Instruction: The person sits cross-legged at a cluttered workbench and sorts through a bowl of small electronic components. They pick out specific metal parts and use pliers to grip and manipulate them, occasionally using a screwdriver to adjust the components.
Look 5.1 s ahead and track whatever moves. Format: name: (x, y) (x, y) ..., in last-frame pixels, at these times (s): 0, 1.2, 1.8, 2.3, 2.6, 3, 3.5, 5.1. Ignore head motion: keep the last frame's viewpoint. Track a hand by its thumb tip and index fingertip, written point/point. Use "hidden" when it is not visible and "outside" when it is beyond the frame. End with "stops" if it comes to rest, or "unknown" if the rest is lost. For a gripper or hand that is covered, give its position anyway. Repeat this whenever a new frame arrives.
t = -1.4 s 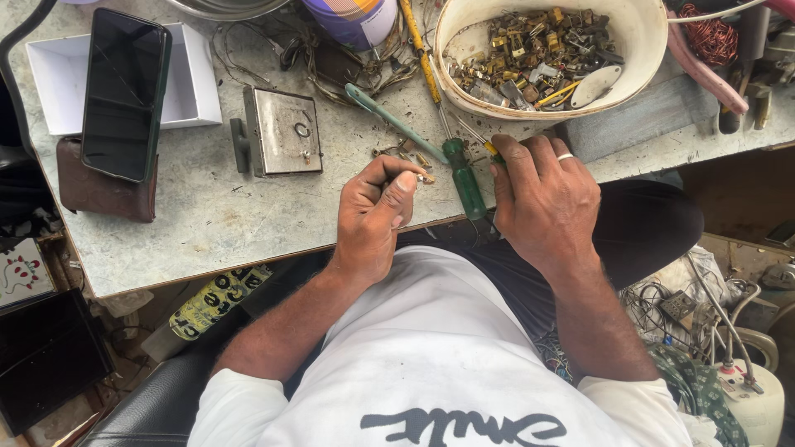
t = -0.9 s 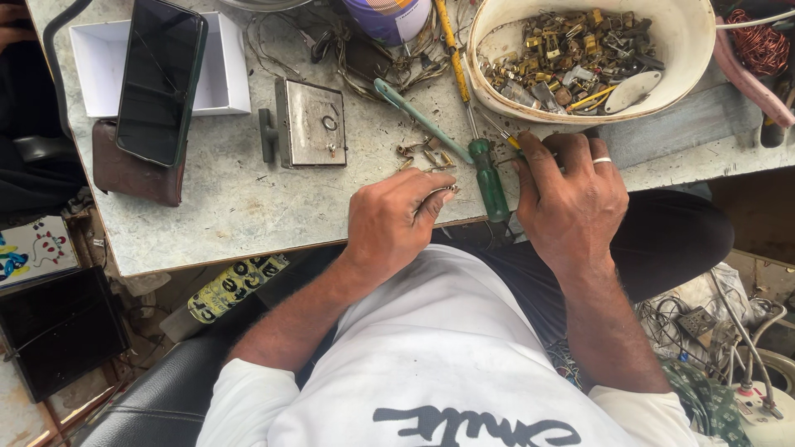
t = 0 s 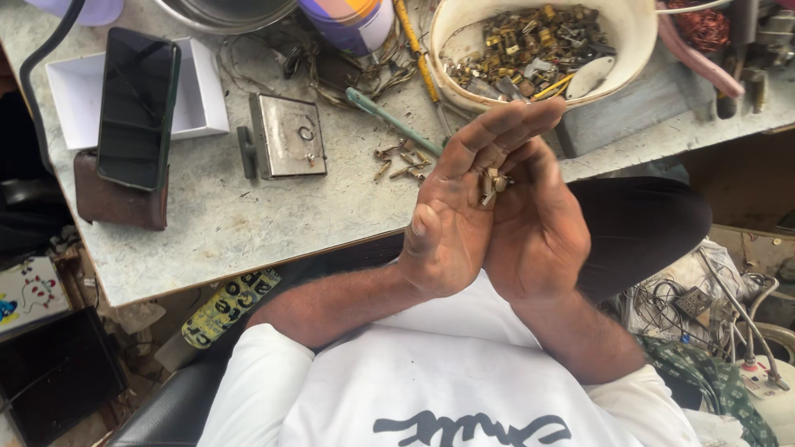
pink-handled pliers: (693, 57) (693, 57) (693, 57) (693, 57) (693, 57) (693, 57) (693, 57) (689, 252)
handful of small metal scraps: (493, 185) (725, 309) (739, 208) hidden hidden hidden hidden hidden
left hand: (413, 213)/(510, 117) (362, 269)/(407, 249) (393, 261)/(403, 261) (393, 232)/(401, 237) (413, 245)/(416, 247) (419, 234)/(414, 231) (418, 248)/(389, 259) (478, 359)/(495, 317)
right hand: (565, 173)/(514, 129) (748, 311)/(748, 307) (752, 218)/(749, 200) (756, 170)/(751, 158) (784, 249)/(792, 240) (573, 177)/(585, 175) (721, 108)/(731, 112) outside/(768, 304)

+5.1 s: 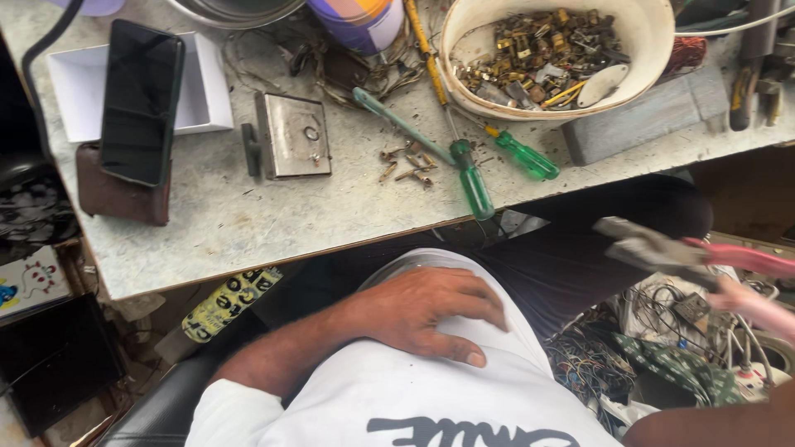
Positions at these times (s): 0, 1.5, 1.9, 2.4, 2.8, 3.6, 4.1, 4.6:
pink-handled pliers: (689, 258) (543, 290) (532, 287) stops
small brass pin: hidden (438, 161) (441, 168) (400, 175) (368, 169) (312, 158) (373, 200) hidden
left hand: (480, 363)/(497, 321) (437, 181)/(427, 165) (434, 180)/(432, 172) (389, 188)/(387, 178) (296, 173)/(288, 163) (320, 178)/(312, 176) (373, 216)/(366, 206) (370, 160)/(377, 152)
right hand: (793, 342)/(767, 312) (532, 311)/(538, 292) (521, 313)/(529, 286) stops

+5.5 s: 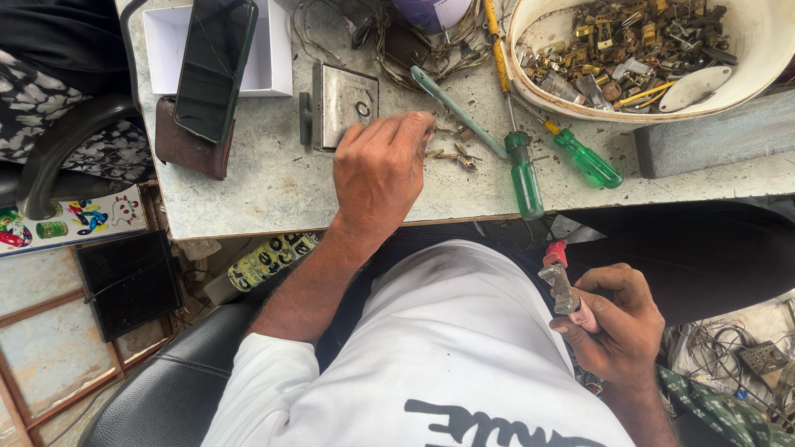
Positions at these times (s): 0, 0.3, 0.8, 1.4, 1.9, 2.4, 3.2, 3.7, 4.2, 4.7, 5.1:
pink-handled pliers: (566, 297) (564, 297) (563, 297) (559, 296) (581, 296) (542, 270) (538, 263) (550, 266) (548, 277) (553, 280) (554, 292)
small brass terminal with screw: hidden hidden hidden hidden (487, 197) (510, 235) (518, 236) (505, 238) (501, 256) (506, 258) (506, 235)
left hand: (427, 132)/(427, 121) (428, 140)/(433, 120) (423, 160)/(429, 149) (454, 166)/(477, 163) (484, 211)/(482, 195) (503, 244)/(508, 227) (513, 248)/(518, 228) (517, 265)/(512, 237) (515, 277)/(508, 259) (516, 278)/(512, 260) (509, 237)/(526, 226)
right hand: (544, 322)/(562, 292) (544, 322)/(559, 293) (544, 321)/(560, 293) (540, 320)/(556, 291) (548, 337)/(550, 323) (524, 292)/(537, 287) (540, 281)/(548, 280) (547, 271)/(591, 264) (544, 283)/(572, 258) (556, 290)/(568, 257) (538, 321)/(537, 276)

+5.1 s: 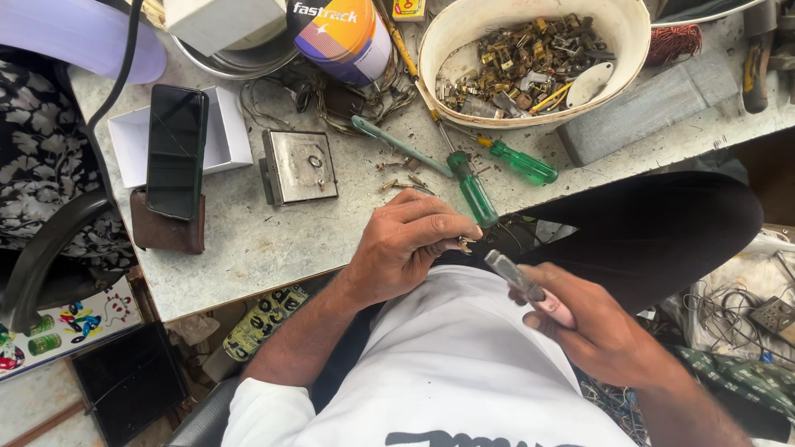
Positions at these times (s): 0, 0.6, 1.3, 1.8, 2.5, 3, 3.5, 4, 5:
pink-handled pliers: (528, 288) (513, 296) (513, 311) (514, 308) (513, 282) (513, 287) (513, 290) (512, 289) (521, 291)
small brass terminal with screw: (463, 243) (473, 257) (477, 267) (477, 263) (483, 238) (490, 250) (486, 255) (493, 249) (514, 252)
left hand: (467, 245)/(478, 232) (457, 251)/(483, 243) (474, 262)/(483, 261) (467, 259)/(474, 249) (469, 264)/(472, 238) (471, 277)/(475, 252) (472, 276)/(481, 251) (472, 273)/(485, 255) (490, 302)/(501, 233)
right hand: (520, 319)/(510, 277) (520, 341)/(511, 331) (514, 344)/(507, 346) (514, 353)/(494, 333) (504, 317)/(494, 276) (499, 318)/(489, 277) (500, 317)/(492, 278) (500, 318)/(490, 292) (500, 311)/(497, 286)

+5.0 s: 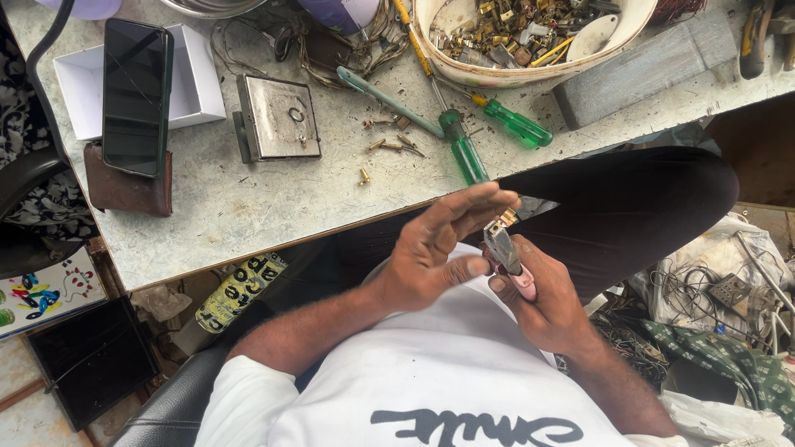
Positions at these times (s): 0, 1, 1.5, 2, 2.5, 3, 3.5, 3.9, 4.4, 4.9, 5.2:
pink-handled pliers: (511, 261) (382, 216) (413, 228) (408, 224) (410, 228) (413, 232) stops
small green screwdriver with yellow collar: (493, 108) (493, 108) (497, 111) (507, 215) (496, 224) (498, 225) (507, 222) (501, 216) (508, 218) (505, 213) (501, 209)
small brass terminal with screw: (504, 221) (358, 170) (434, 190) (435, 179) (443, 188) (450, 192) (452, 193) (450, 193) stops
left hand: (483, 268)/(496, 198) (398, 249)/(417, 207) (410, 266)/(428, 255) (418, 268)/(421, 255) (429, 273)/(417, 258) (433, 273)/(420, 258) (435, 271)/(423, 257) (438, 276)/(428, 257) stops
right hand: (490, 281)/(486, 256) (450, 276)/(467, 209) (511, 129)/(510, 105) (506, 213)/(501, 189) (487, 231)/(487, 204) (489, 232)/(487, 205) (496, 231)/(491, 201) (498, 229)/(480, 202) (512, 227)/(474, 206) (502, 222)/(507, 195) (501, 217)/(493, 208)

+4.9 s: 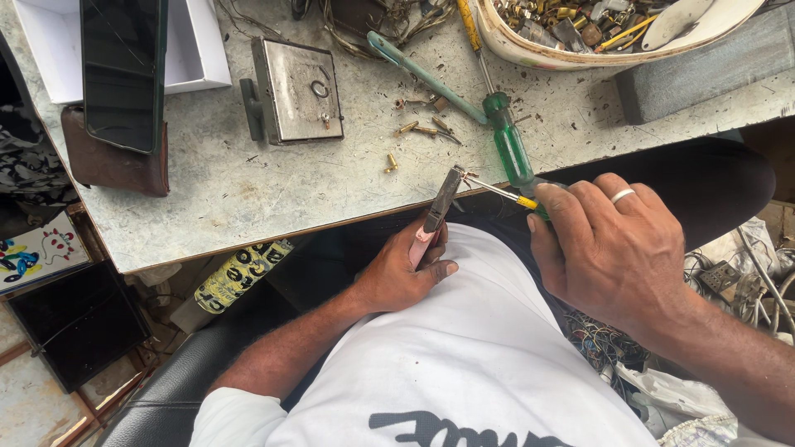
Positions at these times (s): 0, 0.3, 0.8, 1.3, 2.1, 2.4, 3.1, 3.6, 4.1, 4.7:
pink-handled pliers: (431, 222) (430, 220) (430, 209) (432, 209) (431, 207) (433, 206) stops
small green screwdriver with yellow collar: (542, 209) (540, 206) (533, 190) (546, 181) (542, 178) (543, 169) (559, 93) stops
large green screwdriver: (507, 135) (507, 135) (507, 135) (507, 135) (507, 135) (507, 135) (507, 135) (520, 110) stops
small brass terminal with screw: (467, 176) (466, 177) (464, 158) (467, 154) (464, 151) (464, 152) (463, 149) (465, 149) stops
left hand: (456, 269)/(443, 250) (457, 269)/(442, 250) (459, 260)/(444, 243) (462, 259)/(445, 244) (463, 258)/(448, 241) (464, 257)/(448, 241) (465, 255)/(448, 241) (465, 256)/(450, 240) stops
right hand: (537, 219)/(546, 189) (537, 213)/(531, 204) (537, 200)/(534, 193) (548, 196)/(557, 178) (541, 186)/(543, 166) (531, 176)/(540, 168) (531, 132)/(544, 107) (506, 146)/(503, 135) (474, 164)/(482, 159) (457, 155)/(467, 150)

